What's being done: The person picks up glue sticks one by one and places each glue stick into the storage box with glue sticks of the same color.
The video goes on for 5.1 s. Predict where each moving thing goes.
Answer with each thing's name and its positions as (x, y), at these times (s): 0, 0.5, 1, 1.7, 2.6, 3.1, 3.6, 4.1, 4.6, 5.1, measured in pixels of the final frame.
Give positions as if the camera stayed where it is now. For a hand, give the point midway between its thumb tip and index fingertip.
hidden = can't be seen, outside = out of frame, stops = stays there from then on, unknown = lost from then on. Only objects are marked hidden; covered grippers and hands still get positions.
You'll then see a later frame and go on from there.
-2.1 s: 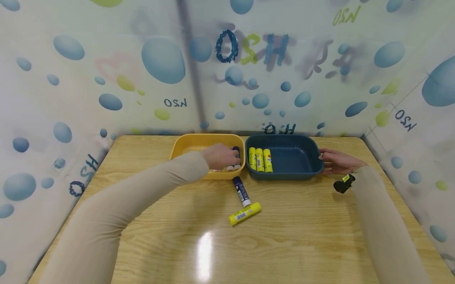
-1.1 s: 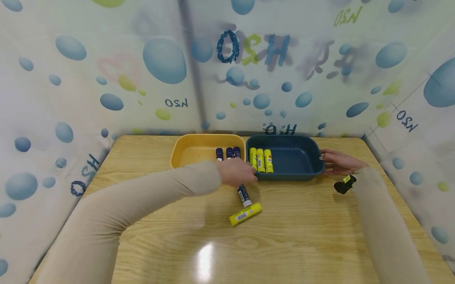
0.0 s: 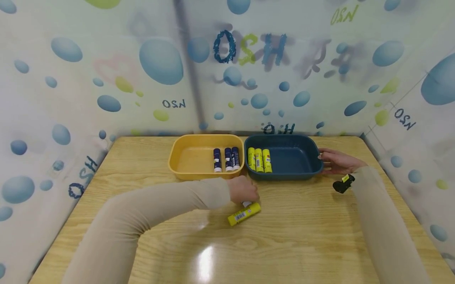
dark blue glue stick: (242, 193) (240, 194) (234, 195) (225, 194) (216, 182) (209, 165) (206, 162) (206, 160) hidden hidden
left hand: (245, 204) (243, 202) (240, 205) (229, 203) (215, 188) (208, 172) (202, 170) (203, 167) (210, 170) (218, 167)

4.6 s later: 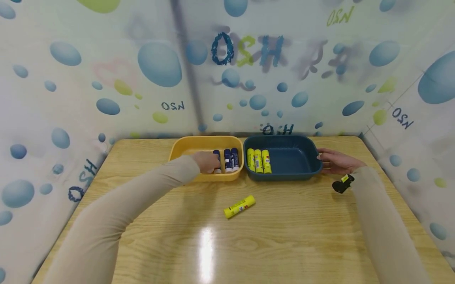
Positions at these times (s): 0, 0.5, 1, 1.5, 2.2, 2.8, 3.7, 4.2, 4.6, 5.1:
yellow glue stick: (240, 207) (240, 207) (240, 207) (240, 207) (240, 207) (240, 207) (240, 204) (242, 201) (251, 191) (258, 174)
left hand: (210, 171) (218, 169) (216, 168) (212, 167) (232, 176) (240, 195) (243, 203) (245, 200) (251, 192) (256, 174)

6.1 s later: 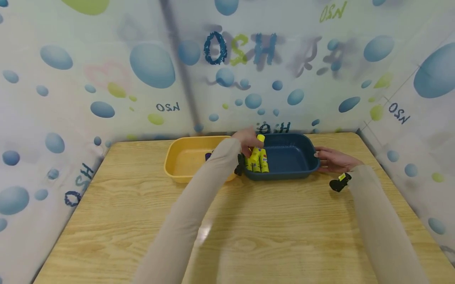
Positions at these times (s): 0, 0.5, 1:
yellow glue stick: (257, 148) (268, 149) (272, 158)
left hand: (256, 142) (266, 147) (269, 150)

